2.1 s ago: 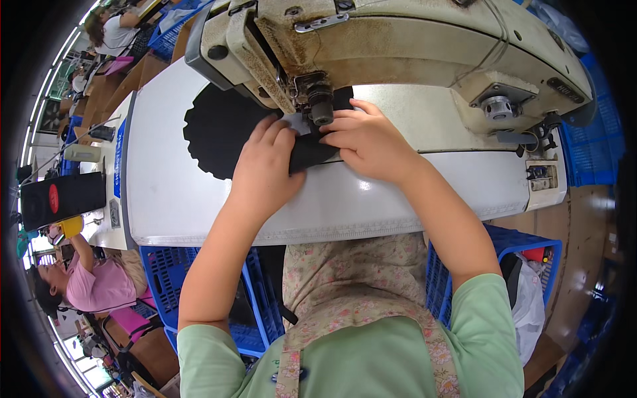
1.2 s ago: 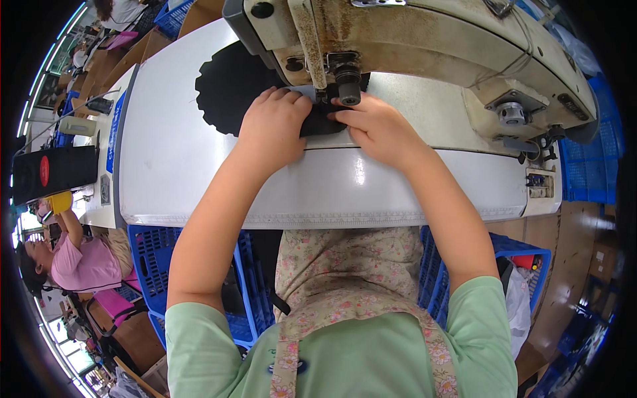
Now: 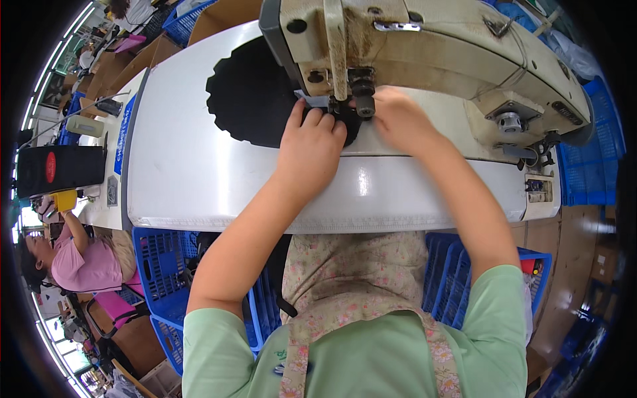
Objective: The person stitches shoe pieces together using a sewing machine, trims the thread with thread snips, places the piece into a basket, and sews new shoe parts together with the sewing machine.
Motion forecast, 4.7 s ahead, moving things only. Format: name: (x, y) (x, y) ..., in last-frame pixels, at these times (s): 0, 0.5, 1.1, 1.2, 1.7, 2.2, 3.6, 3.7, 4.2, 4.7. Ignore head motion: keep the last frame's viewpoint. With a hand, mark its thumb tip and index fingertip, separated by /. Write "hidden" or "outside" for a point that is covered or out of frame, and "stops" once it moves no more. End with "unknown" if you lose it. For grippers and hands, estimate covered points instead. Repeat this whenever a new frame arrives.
black shoe upper with scalloped edge (first): (274, 98) (330, 105) (357, 109) (357, 108) (362, 111) (360, 111) (381, 96) (384, 96) (379, 97) (379, 97)
left hand: (329, 143)/(337, 128) (318, 147)/(318, 134) (311, 129)/(317, 111) (310, 129)/(317, 111) (308, 132)/(322, 118) (310, 130)/(323, 121) (316, 101)/(318, 100) (316, 99)/(318, 99) (305, 105)/(315, 99) (309, 105)/(313, 102)
right hand: (373, 119)/(353, 107) (378, 128)/(366, 108) (369, 138)/(354, 108) (369, 138)/(354, 109) (368, 147)/(351, 128) (364, 147)/(359, 132) (354, 127)/(357, 123) (355, 128)/(357, 123) (349, 122)/(349, 109) (353, 127)/(355, 124)

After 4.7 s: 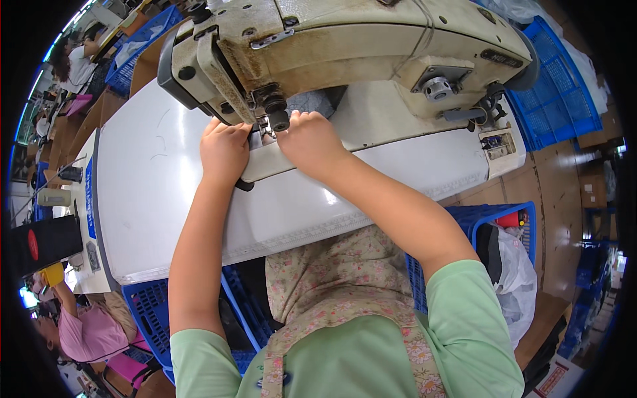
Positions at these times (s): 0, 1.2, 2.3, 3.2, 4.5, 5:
black shoe upper with scalloped edge (first): (309, 102) (297, 109) (179, 162) (173, 185) (176, 209) (177, 288)
black thread snips: hidden hidden (307, 159) (263, 170) (257, 193) (286, 149)
left hand: (245, 129)/(248, 126) (247, 129)/(252, 125) (223, 178)/(215, 157) (206, 218)/(211, 186) (210, 250)/(197, 223) (221, 318)/(220, 318)
right hand: (291, 139)/(292, 136) (521, 34)/(521, 38) (316, 171)/(312, 165) (263, 177)/(251, 157) (263, 196)/(243, 183) (284, 159)/(279, 137)

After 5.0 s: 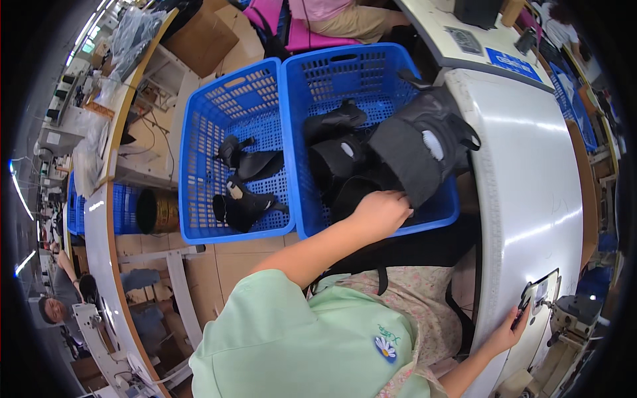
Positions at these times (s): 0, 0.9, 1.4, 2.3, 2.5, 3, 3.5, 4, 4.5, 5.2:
black shoe upper with scalloped edge (first): (423, 144) (383, 205) (383, 205) hidden hidden hidden hidden hidden hidden hidden
black shoe upper with scalloped edge (second): (249, 162) (226, 158) (263, 31) (489, 360) (487, 367) outside (511, 386) (493, 372) (490, 389) (513, 327)
small black shoe panel: hidden hidden hidden outside outside outside outside outside outside (509, 349)
left hand: (407, 214)/(404, 209) (255, 164)/(248, 165) (198, 36)/(192, 22) (545, 271)/(560, 256) (544, 285)/(556, 266) (531, 317)/(542, 302) (520, 288)/(534, 267) (461, 267)/(475, 259) (478, 320)/(515, 327) (496, 290)/(509, 305)
right hand: (517, 309)/(527, 305) (522, 307)/(532, 306) (515, 314)/(527, 311) outside outside outside outside/(429, 397) outside/(435, 396) (464, 396)/(471, 379) (515, 333)/(518, 332)

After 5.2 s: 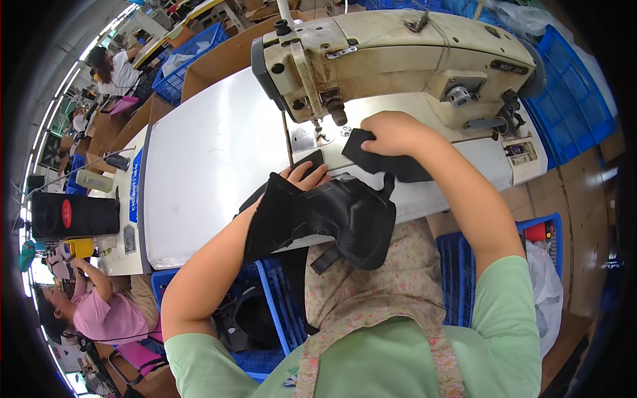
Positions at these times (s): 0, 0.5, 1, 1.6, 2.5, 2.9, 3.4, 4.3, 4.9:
black shoe upper with scalloped edge (second): (318, 214) (318, 219) (323, 219) (322, 221) (323, 211) (321, 204) stops
small black shoe panel: (383, 159) (377, 134) (369, 137) (369, 135) (367, 130) (366, 124) stops
left hand: (311, 209)/(328, 180) (307, 200)/(317, 172) (313, 201)/(321, 174) (309, 200)/(321, 173) (312, 196)/(323, 173) (312, 186)/(322, 163) (311, 181)/(320, 159) stops
right hand: (366, 149)/(369, 137) (358, 171)/(351, 158) (352, 175)/(340, 162) (355, 175)/(340, 163) (354, 171)/(340, 163) (349, 160)/(339, 153) stops

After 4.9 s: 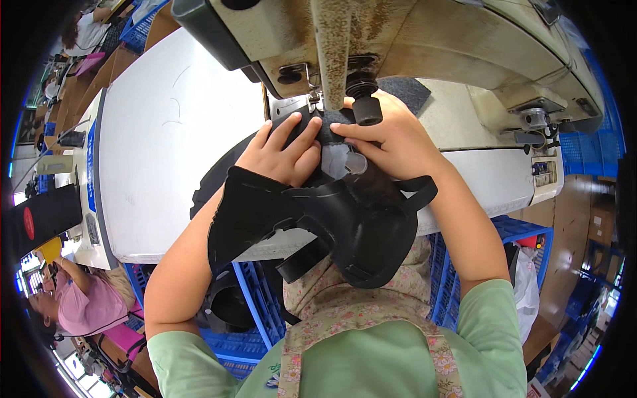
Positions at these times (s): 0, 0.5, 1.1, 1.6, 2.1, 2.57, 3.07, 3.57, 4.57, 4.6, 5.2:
black shoe upper with scalloped edge (second): (311, 199) (309, 197) (310, 194) (314, 191) (309, 200) (308, 185) (305, 163) (303, 160) (295, 156) (295, 153) (263, 136)
small black shoe panel: (393, 99) (389, 98) (391, 96) (392, 95) (387, 103) (385, 95) (387, 83) (391, 80) (395, 81) (395, 83) (394, 140)
left hand: (297, 165)/(311, 142) (298, 167)/(310, 143) (298, 165)/(309, 143) (302, 167)/(321, 133) (299, 166)/(323, 135) (297, 147)/(303, 122) (299, 116)/(299, 107) (304, 100)/(300, 101) (245, 201)/(249, 189) (251, 192)/(249, 185) (262, 90)/(228, 73)

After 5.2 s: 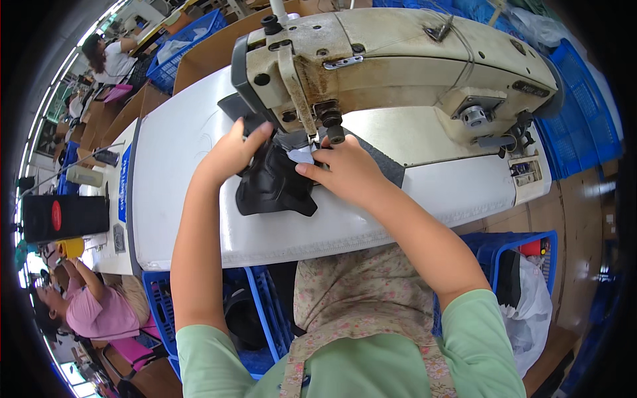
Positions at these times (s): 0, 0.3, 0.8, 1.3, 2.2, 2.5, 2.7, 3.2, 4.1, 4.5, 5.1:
black shoe upper with scalloped edge (second): (277, 164) (269, 169) (280, 164) (278, 162) (284, 167) (281, 167) (276, 156) (276, 159) (281, 181) (271, 162) (276, 168)
small black shoe panel: (376, 162) (370, 161) (372, 158) (365, 175) (359, 143) (355, 150) (346, 174) (353, 171) (357, 173) (361, 179) (351, 172)
left hand: (275, 129)/(250, 117) (267, 149)/(242, 132) (305, 186)/(275, 133) (323, 203)/(300, 162) (347, 230)/(318, 183) (337, 226)/(317, 169) (293, 225)/(304, 172) (324, 223)/(307, 172) (266, 158)/(270, 150) (313, 225)/(311, 162) (319, 227)/(327, 173)
right hand: (300, 173)/(313, 161) (295, 176)/(310, 165) (306, 176)/(317, 163) (330, 162)/(319, 159) (372, 180)/(338, 173) (367, 159)/(349, 149) (357, 178)/(343, 168) (358, 174)/(352, 165) (309, 106)/(308, 86) (328, 126)/(325, 109) (355, 177)/(345, 160)

